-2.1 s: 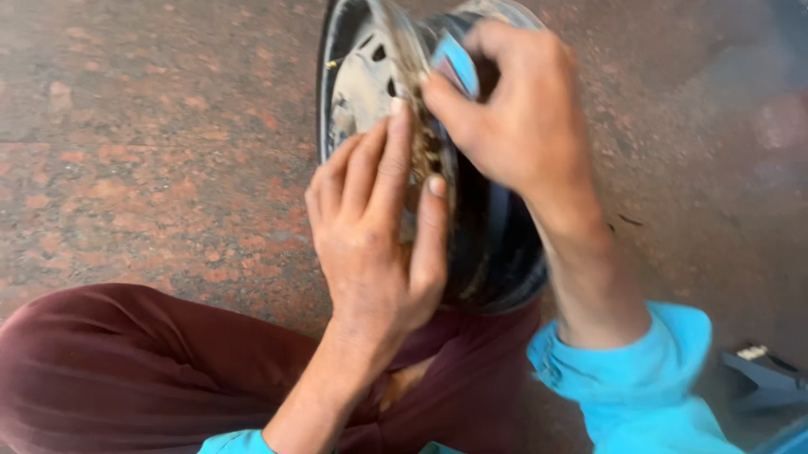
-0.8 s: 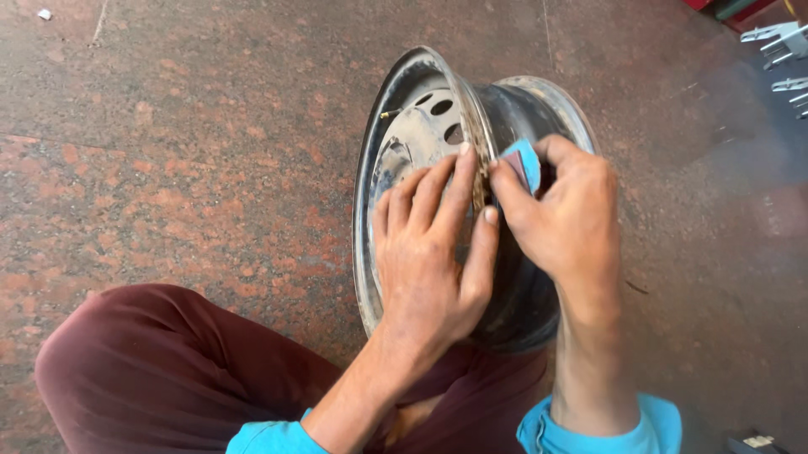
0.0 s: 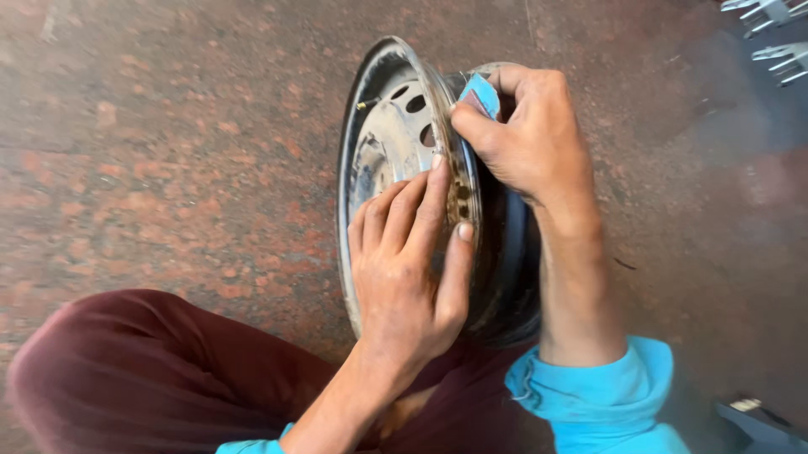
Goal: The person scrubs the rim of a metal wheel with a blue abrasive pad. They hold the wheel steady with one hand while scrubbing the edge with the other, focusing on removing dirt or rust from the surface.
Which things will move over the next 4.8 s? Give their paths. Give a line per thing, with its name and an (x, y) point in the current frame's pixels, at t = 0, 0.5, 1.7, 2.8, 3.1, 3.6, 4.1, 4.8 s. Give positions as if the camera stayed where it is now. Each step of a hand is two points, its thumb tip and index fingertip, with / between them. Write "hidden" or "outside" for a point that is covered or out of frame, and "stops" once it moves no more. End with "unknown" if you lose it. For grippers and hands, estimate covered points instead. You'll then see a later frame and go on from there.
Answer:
metal wheel rim: (448, 195) (468, 199) (458, 191) (451, 189) (452, 191) (453, 188) (458, 185) (460, 210)
blue and maroon abrasive pad: (478, 98) (495, 203) (485, 158) (473, 148) (474, 150) (471, 153) (468, 153) (543, 120)
left hand: (462, 232)/(438, 166) (447, 213)/(435, 149) (433, 211)/(424, 152) (435, 206)/(423, 154) (434, 202)/(421, 151) (429, 205)/(418, 158) (432, 218)/(418, 162) (438, 246)/(427, 189)
right hand: (463, 109)/(469, 116) (467, 194)/(473, 201) (463, 164)/(466, 167) (449, 148)/(459, 135) (449, 148)/(459, 134) (452, 159)/(463, 152) (448, 156)/(457, 155) (512, 105)/(505, 131)

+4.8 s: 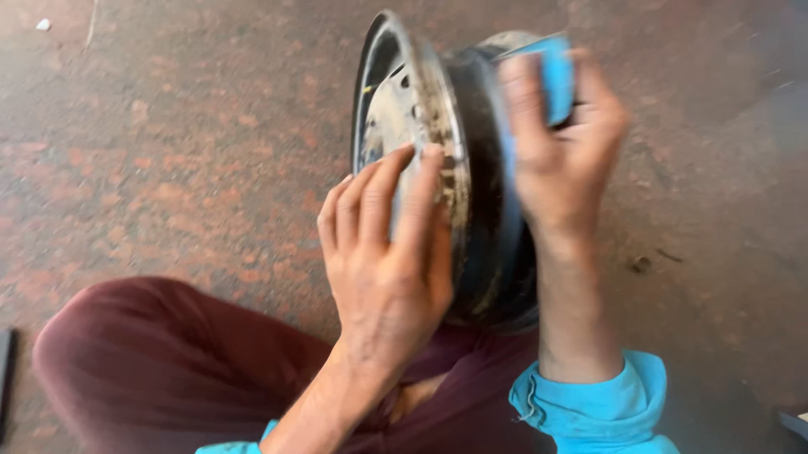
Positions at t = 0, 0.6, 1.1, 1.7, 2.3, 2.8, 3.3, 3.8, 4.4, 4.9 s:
metal wheel rim: (457, 174) (477, 172) (485, 173) (471, 179) (470, 178) (459, 182) stops
blue and maroon abrasive pad: (547, 78) (573, 85) (528, 98) (464, 186) (464, 179) (470, 191) (467, 215) (473, 210) stops
left hand: (436, 212)/(422, 151) (492, 243)/(450, 165) (459, 178)/(433, 114) (417, 130)/(433, 84) (429, 137)/(430, 91) (431, 130)/(430, 115) (426, 131)/(424, 112) (416, 139)/(419, 121) (408, 142)/(414, 124) (405, 141)/(414, 127)
right hand: (511, 62)/(508, 93) (578, 79)/(558, 88) (512, 103)/(513, 91) (458, 189)/(448, 160) (457, 189)/(458, 164) (452, 194)/(453, 172) (442, 222)/(439, 196) (451, 215)/(439, 199) (464, 225)/(446, 202) (455, 220)/(443, 201)

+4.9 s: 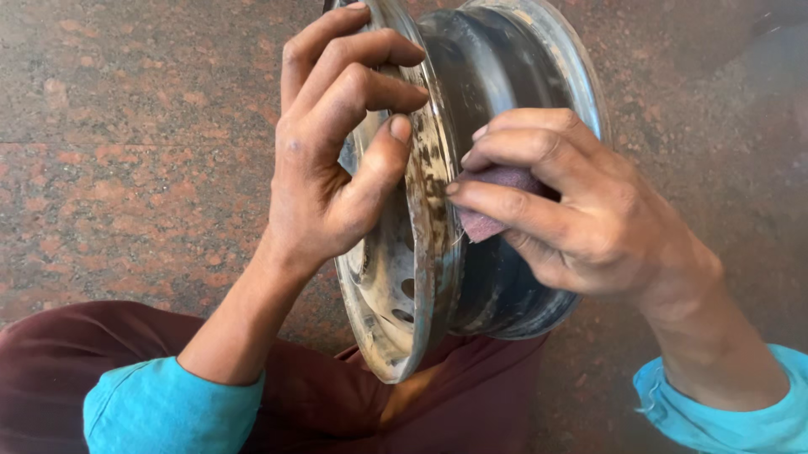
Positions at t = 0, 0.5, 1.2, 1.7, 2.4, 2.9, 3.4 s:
blue and maroon abrasive pad: (492, 202) (487, 206) (471, 201) (467, 195) (485, 217) (474, 196) (480, 185)
left hand: (403, 124)/(412, 105) (403, 126)/(410, 109) (409, 130)/(418, 115) (402, 127)/(416, 110) (403, 129)/(412, 116) (403, 133)/(409, 103) (422, 157)/(420, 121)
right hand: (463, 219)/(451, 199) (454, 228)/(446, 201) (442, 229)/(437, 195) (443, 218)/(438, 189) (458, 239)/(443, 211) (439, 205)/(434, 185) (450, 192)/(454, 177)

